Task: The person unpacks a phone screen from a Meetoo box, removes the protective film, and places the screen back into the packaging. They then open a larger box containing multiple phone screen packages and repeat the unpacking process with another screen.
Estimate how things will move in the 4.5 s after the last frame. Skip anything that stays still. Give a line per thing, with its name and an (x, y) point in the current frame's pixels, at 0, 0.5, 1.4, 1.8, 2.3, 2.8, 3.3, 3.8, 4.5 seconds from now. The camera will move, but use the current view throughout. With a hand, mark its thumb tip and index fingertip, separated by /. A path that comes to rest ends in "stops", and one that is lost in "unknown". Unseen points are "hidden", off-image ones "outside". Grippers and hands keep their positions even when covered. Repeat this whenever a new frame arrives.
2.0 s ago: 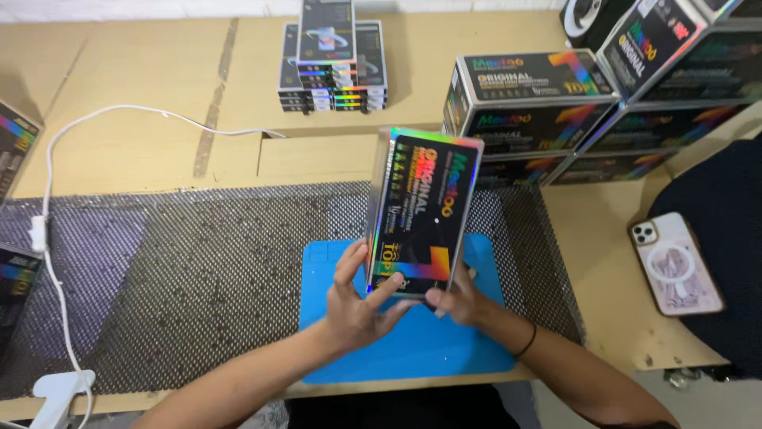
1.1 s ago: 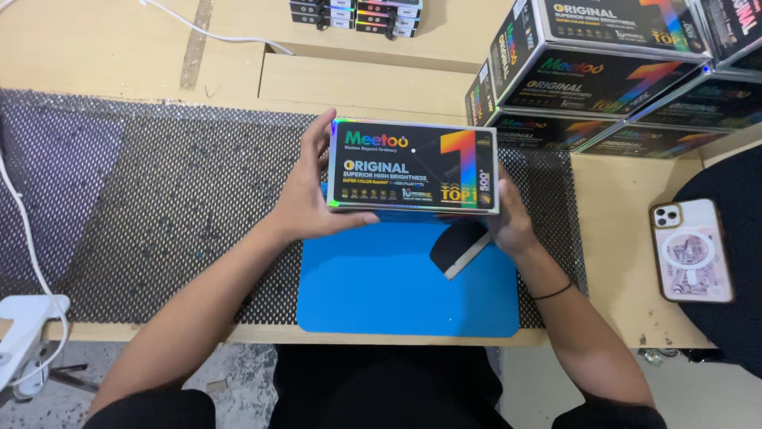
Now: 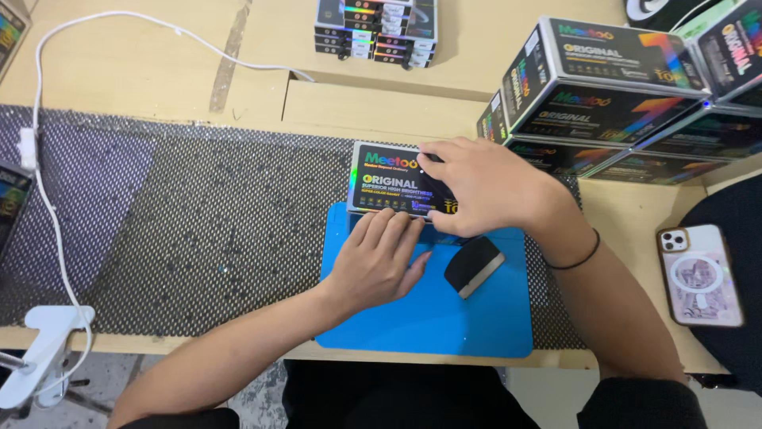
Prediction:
black Meetoo cardboard box: (405, 188) (408, 192) (426, 185) (427, 186) (423, 187) (425, 184) (417, 191) (412, 186) (448, 192)
stack of black screen packets: hidden hidden (429, 191) (429, 191) (429, 191) (429, 191) (393, 187) (430, 171) hidden
left hand: (428, 253)/(420, 222) (420, 242)/(419, 232) (427, 245)/(424, 221) (371, 190)/(354, 177) (367, 186)/(341, 200) (360, 186)/(342, 196) (358, 182)/(342, 194) (295, 172)/(313, 163) (438, 275)/(406, 205)
right hand: (428, 221)/(423, 168) (424, 230)/(432, 186) (409, 139)/(419, 115) (444, 163)/(429, 123) (524, 179)/(516, 166) (516, 178)/(519, 152) (393, 235)/(392, 134) (407, 226)/(435, 127) (500, 190)/(435, 176)

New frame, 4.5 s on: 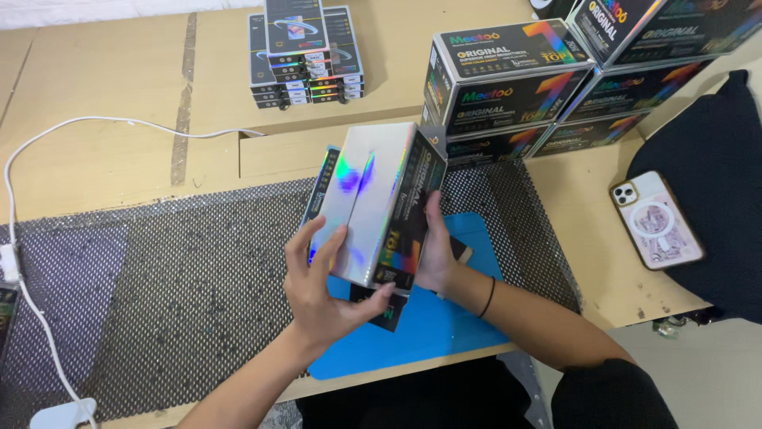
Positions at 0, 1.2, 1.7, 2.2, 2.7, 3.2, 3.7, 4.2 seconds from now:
black Meetoo cardboard box: (375, 209) (254, 175) (207, 168) (226, 171) (234, 171) stops
stack of black screen packets: hidden (370, 215) (381, 208) (379, 206) (368, 228) (381, 213) (397, 212) (390, 221)
single black Meetoo screen packet: hidden (404, 213) (416, 205) (414, 202) (392, 223) (405, 209) (406, 215) (392, 245)
left hand: (391, 284)/(343, 230) (180, 213)/(127, 164) (191, 222)/(170, 215) (324, 200)/(291, 197) (327, 193)/(291, 174) (307, 201)/(288, 173) (401, 258)/(330, 170) (387, 271)/(333, 189)
right hand: (436, 193)/(378, 196) (415, 191)/(388, 193) (426, 185)/(398, 186) (424, 181)/(396, 183) (397, 204)/(379, 214) (408, 188)/(388, 200) (408, 217)/(399, 192) (396, 264)/(388, 220)

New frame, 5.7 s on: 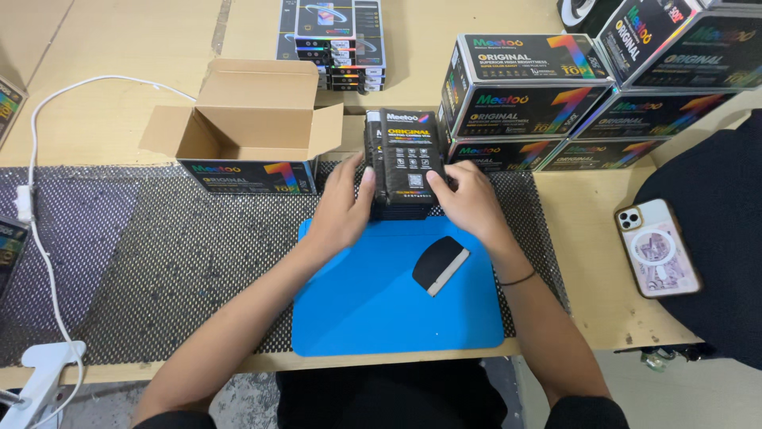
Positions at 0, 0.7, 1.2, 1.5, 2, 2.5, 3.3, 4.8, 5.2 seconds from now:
single black Meetoo screen packet: (405, 155) (362, 218) (379, 218) (372, 217) (301, 221) (288, 223) stops
phone screen with flex cable: hidden hidden hidden (432, 205) (466, 180) (401, 245) (391, 163) (385, 163) (394, 158)
left hand: (374, 166)/(365, 151) (390, 282)/(343, 189) (370, 241)/(374, 203) (353, 248)/(373, 207) (286, 269)/(307, 206) (384, 268)/(400, 244) (384, 249)/(382, 233) (389, 245)/(383, 230) (369, 240)/(385, 245)
right hand: (429, 174)/(434, 179) (365, 295)/(370, 247) (416, 214)/(413, 205) (423, 210)/(430, 218) (516, 138)/(499, 143) (406, 199)/(409, 225) (406, 223)/(395, 209) (391, 227)/(383, 204) (400, 221)/(392, 201)

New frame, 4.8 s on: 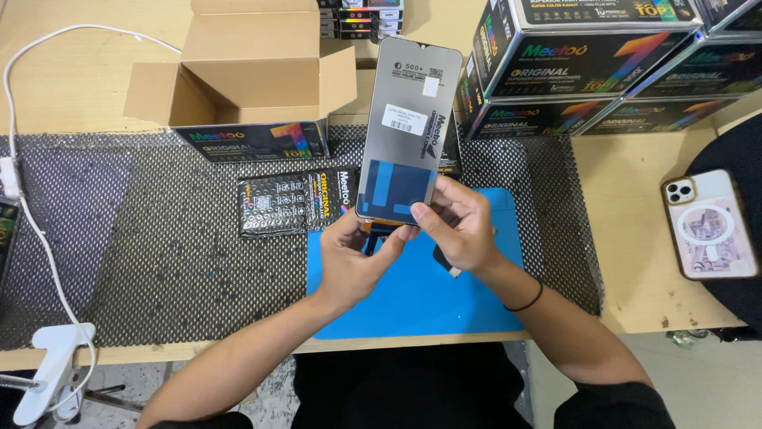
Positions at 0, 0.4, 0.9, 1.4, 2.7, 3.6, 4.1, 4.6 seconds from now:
phone screen with flex cable: (408, 131) (419, 125) (471, 93) (478, 82) (381, 156) (357, 250) (333, 211) (415, 160)
clear printed protective film: hidden hidden hidden hidden hidden hidden (333, 211) (415, 160)
left hand: (412, 228)/(405, 211) (389, 221)/(407, 226) (421, 248)/(425, 210) (439, 291)/(443, 282) (399, 241)/(416, 282) (355, 270)/(356, 244) (252, 174)/(278, 188) (380, 209)/(366, 185)
right hand: (414, 208)/(405, 180) (426, 201)/(415, 176) (479, 159)/(466, 137) (490, 144)/(479, 121) (423, 210)/(400, 191) (404, 248)/(398, 247) (366, 266)/(366, 256) (485, 137)/(485, 124)

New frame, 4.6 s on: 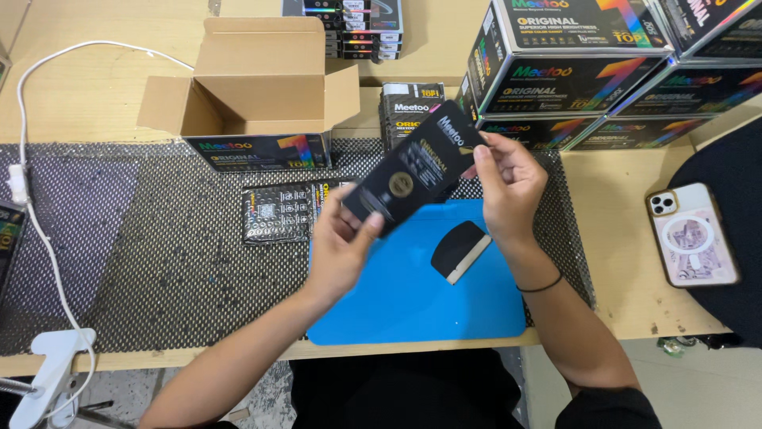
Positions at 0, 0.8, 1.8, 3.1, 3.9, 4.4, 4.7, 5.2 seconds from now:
phone screen with flex cable: (414, 169) (371, 157) (395, 165) (397, 167) (395, 164) (386, 160) (378, 148) (360, 139)
clear printed protective film: (414, 169) (398, 240) (460, 228) (452, 228) (446, 225) (435, 222) (389, 234) (345, 285)
left hand: (381, 215)/(368, 193) (386, 220)/(356, 194) (398, 245)/(360, 202) (397, 244)/(362, 208) (395, 242)/(361, 206) (389, 242)/(356, 202) (380, 231)/(349, 192) (383, 230)/(338, 188)
right hand: (479, 149)/(479, 137) (447, 264)/(447, 257) (543, 192)/(536, 193) (523, 194)/(515, 195) (518, 191)/(512, 193) (514, 199)/(505, 199) (404, 304)/(410, 274) (340, 357)/(335, 358)

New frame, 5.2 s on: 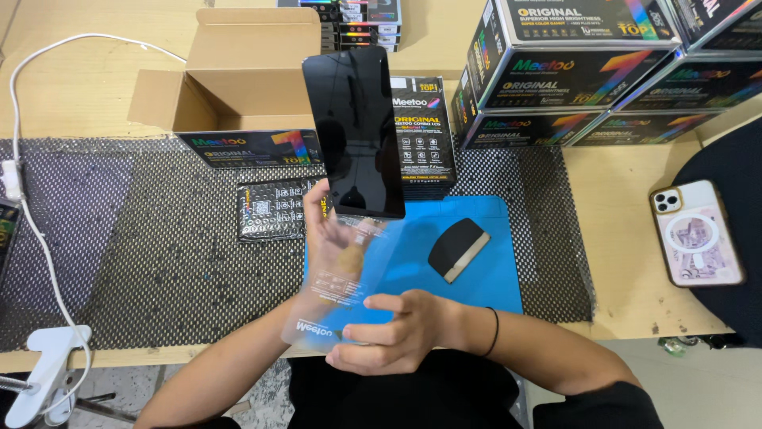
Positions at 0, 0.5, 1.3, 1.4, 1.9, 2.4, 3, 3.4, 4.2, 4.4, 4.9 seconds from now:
phone screen with flex cable: (355, 133) (360, 130) (405, 159) (406, 158) (402, 162) (407, 160) (455, 198) (444, 184) (442, 207) stops
clear printed protective film: (339, 284) (369, 266) (413, 167) (414, 164) (413, 172) (408, 162) (455, 198) (444, 184) (444, 210) (458, 219) (449, 206)
left hand: (379, 228)/(333, 184) (373, 216)/(338, 178) (393, 233)/(372, 191) (393, 233)/(375, 192) (386, 232)/(371, 192) (374, 225)/(377, 190) (408, 253)/(420, 213) (394, 239)/(402, 201) (403, 236)/(414, 212) stops
right hand: (334, 356)/(328, 358) (391, 325)/(419, 311) (468, 102)/(467, 110) (465, 96)/(463, 105) (462, 138)/(464, 149) (401, 236)/(396, 230) (502, 161)/(488, 149) (518, 164)/(515, 121) (483, 200)/(494, 204) (508, 199)/(520, 206) (522, 168)/(522, 182)

